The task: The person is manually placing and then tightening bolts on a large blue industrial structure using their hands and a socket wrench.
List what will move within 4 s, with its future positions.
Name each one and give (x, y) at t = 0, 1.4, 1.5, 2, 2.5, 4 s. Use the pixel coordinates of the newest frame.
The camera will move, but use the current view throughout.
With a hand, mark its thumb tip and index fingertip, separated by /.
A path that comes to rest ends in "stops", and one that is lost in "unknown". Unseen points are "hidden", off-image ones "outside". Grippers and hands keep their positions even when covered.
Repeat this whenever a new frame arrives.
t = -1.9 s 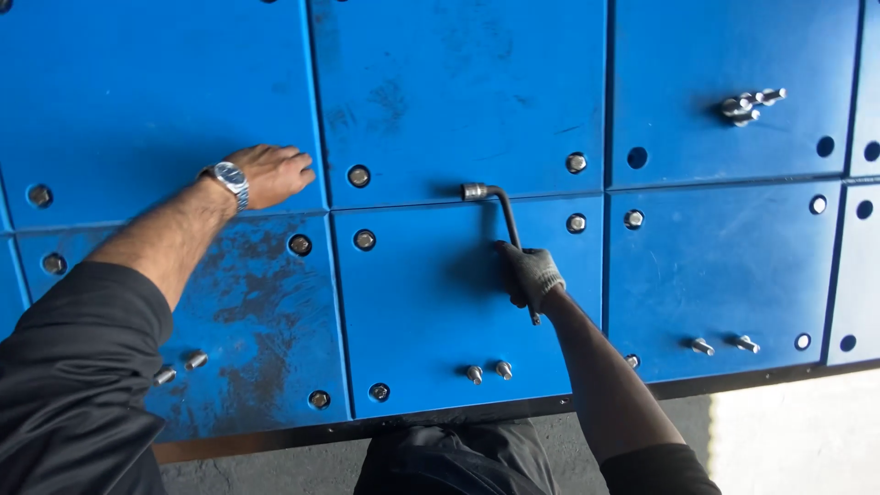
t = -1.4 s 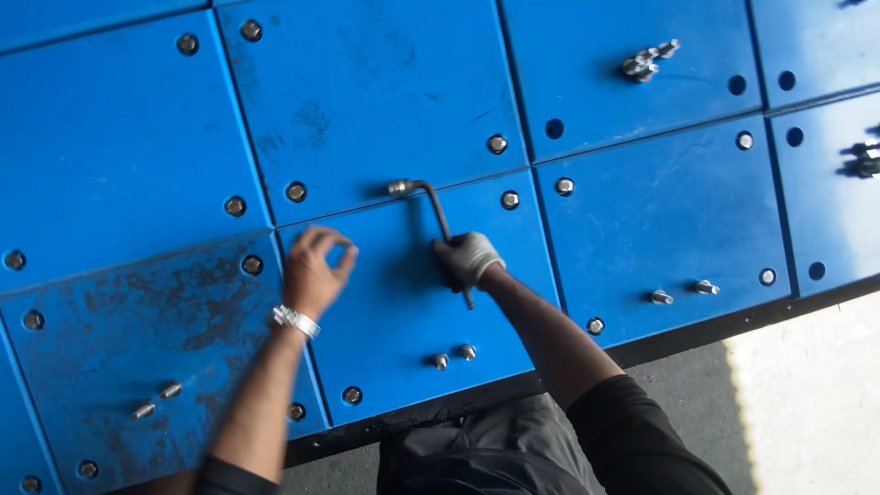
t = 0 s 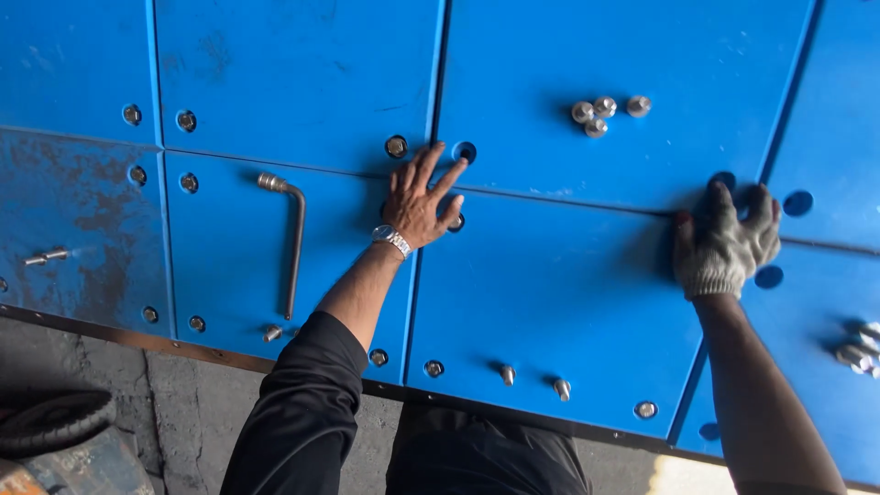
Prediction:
left hand: (459, 198)/(458, 160) (455, 193)/(458, 161) (454, 192)/(457, 160) (454, 193)/(459, 159) (452, 189)/(464, 153) (423, 187)/(425, 161)
right hand: (681, 223)/(715, 194) (668, 224)/(696, 206) (666, 226)/(694, 207) (667, 223)/(693, 205) (688, 217)/(690, 210) (644, 229)/(672, 198)

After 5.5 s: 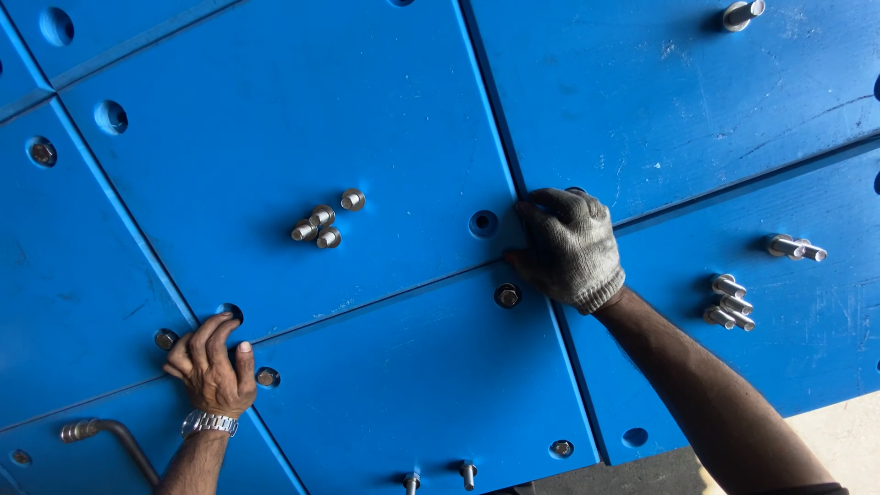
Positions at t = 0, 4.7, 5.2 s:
right hand: (507, 258)/(521, 206) (434, 254)/(441, 237) (448, 253)/(442, 239)

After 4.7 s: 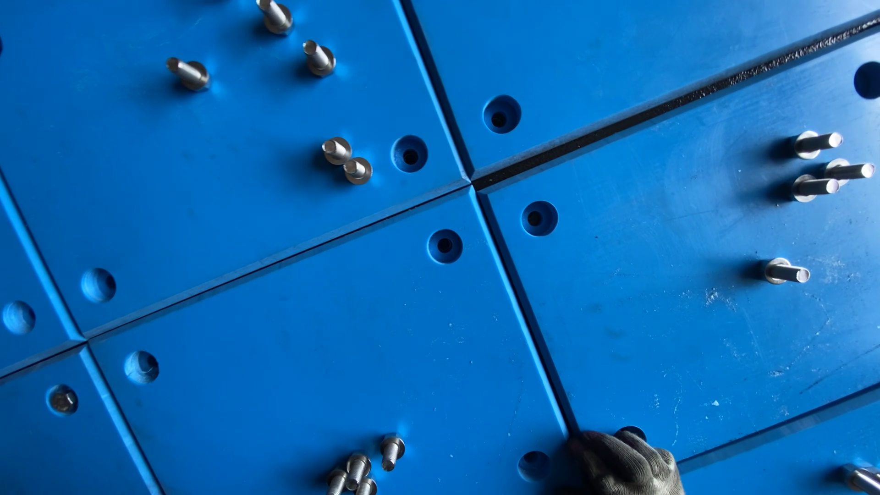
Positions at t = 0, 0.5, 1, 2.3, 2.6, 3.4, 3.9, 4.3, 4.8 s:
steel bolt with washer: (392, 450) (392, 450) (392, 450) (392, 450) (392, 450) (475, 415) (500, 256) (512, 257) hidden
right hand: (570, 465)/(573, 439) (586, 463)/(575, 441) (565, 483)/(573, 429) (654, 417)/(667, 394) (663, 440)/(678, 416) (503, 354)/(506, 331) (533, 229)/(516, 189) (551, 236)/(539, 190) (532, 222)/(583, 206)

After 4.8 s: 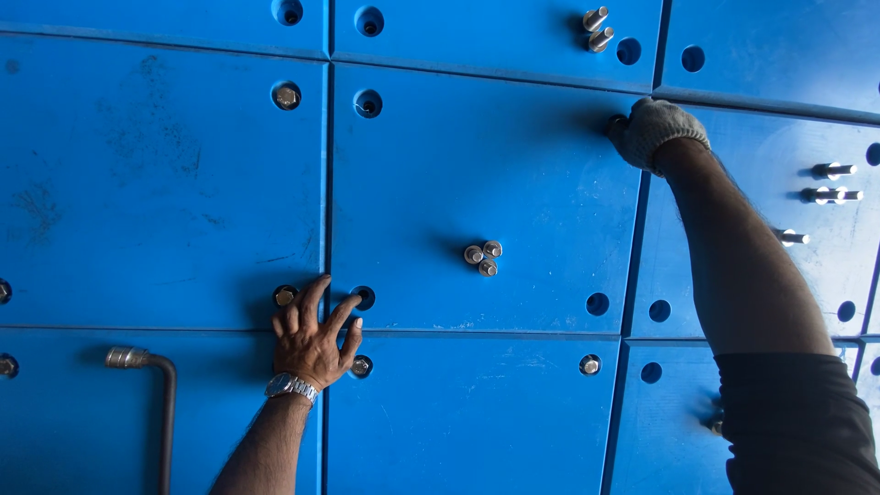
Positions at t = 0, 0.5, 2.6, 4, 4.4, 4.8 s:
left hand: (358, 328)/(355, 301) (358, 331)/(355, 306) (401, 334)/(403, 318) (352, 319)/(347, 315) (343, 327)/(333, 326) (345, 326)/(334, 321)
right hand: (611, 125)/(639, 132) (612, 130)/(638, 155) unknown

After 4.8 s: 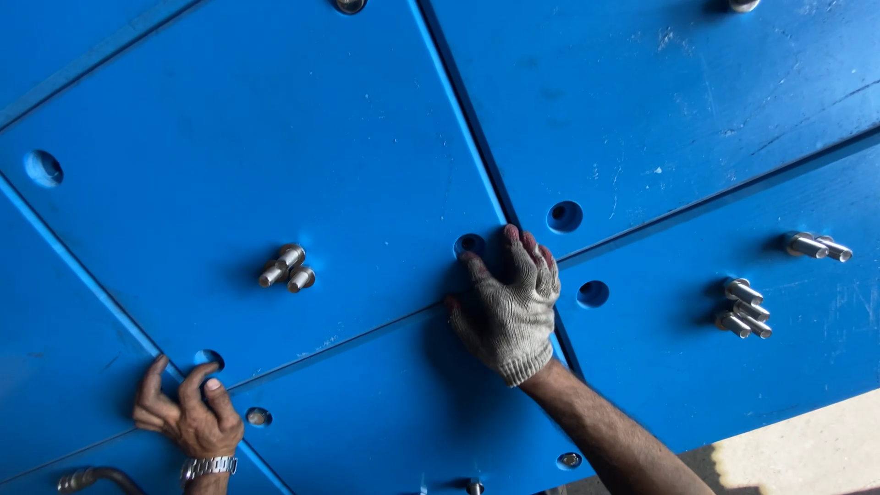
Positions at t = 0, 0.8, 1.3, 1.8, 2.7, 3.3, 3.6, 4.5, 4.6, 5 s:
steel bolt with washer: (300, 279) (300, 279) (300, 279) (441, 262) (479, 209) (481, 203) (483, 206) (480, 214) (473, 214) hidden
left hand: (214, 383)/(212, 374) (221, 378)/(222, 365) (228, 375)/(229, 360) (243, 358)/(244, 343) (262, 344)/(259, 333) (262, 340)/(258, 327) stops
right hand: (453, 310)/(467, 260) (457, 364)/(458, 336) (328, 310)/(327, 274) (428, 267)/(438, 248) (482, 210)/(483, 191) (483, 197)/(516, 191) (467, 210)/(516, 200) (465, 224)/(509, 216) (461, 230)/(498, 201) (480, 203)/(519, 186)

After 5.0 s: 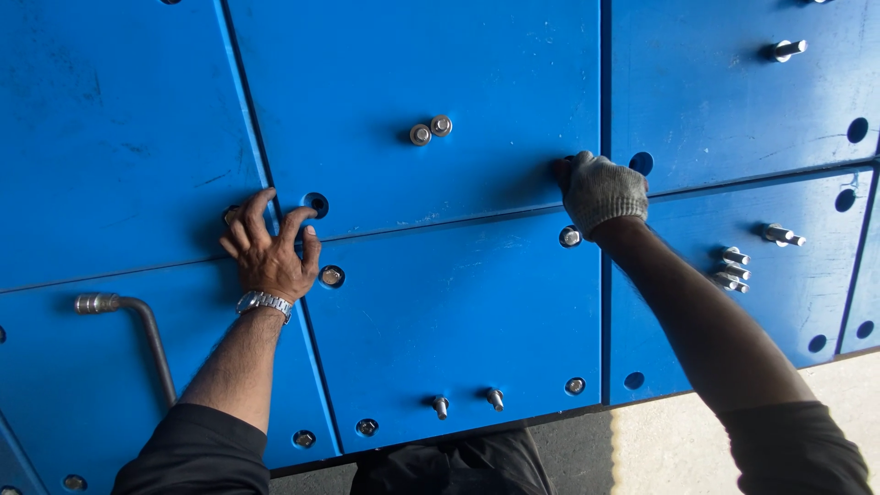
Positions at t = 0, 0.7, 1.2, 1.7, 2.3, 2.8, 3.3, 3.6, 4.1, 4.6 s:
steel bolt with washer: hidden hidden (564, 166) (565, 173) (569, 174) hidden hidden hidden (569, 210) (569, 210)
steel bolt with washer: (441, 125) (441, 125) (441, 125) (441, 125) (441, 125) (441, 125) (441, 125) (441, 125) (465, 160) (448, 186)
left hand: (310, 228)/(308, 217) (308, 228)/(307, 217) (310, 231)/(308, 218) (311, 229)/(311, 217) (311, 230)/(311, 217) (310, 230)/(311, 218) (314, 235)/(314, 222) (317, 239)/(317, 226) (339, 239)/(329, 210) (345, 235)/(344, 210)
right hand: (566, 173)/(592, 174) (559, 151)/(584, 179) (563, 180)/(565, 161) (559, 174)/(588, 174) (564, 187)/(584, 169) (556, 182)/(581, 178) (558, 185)/(585, 193) (561, 200)/(587, 205) (478, 170)/(482, 156) (462, 183)/(467, 177)

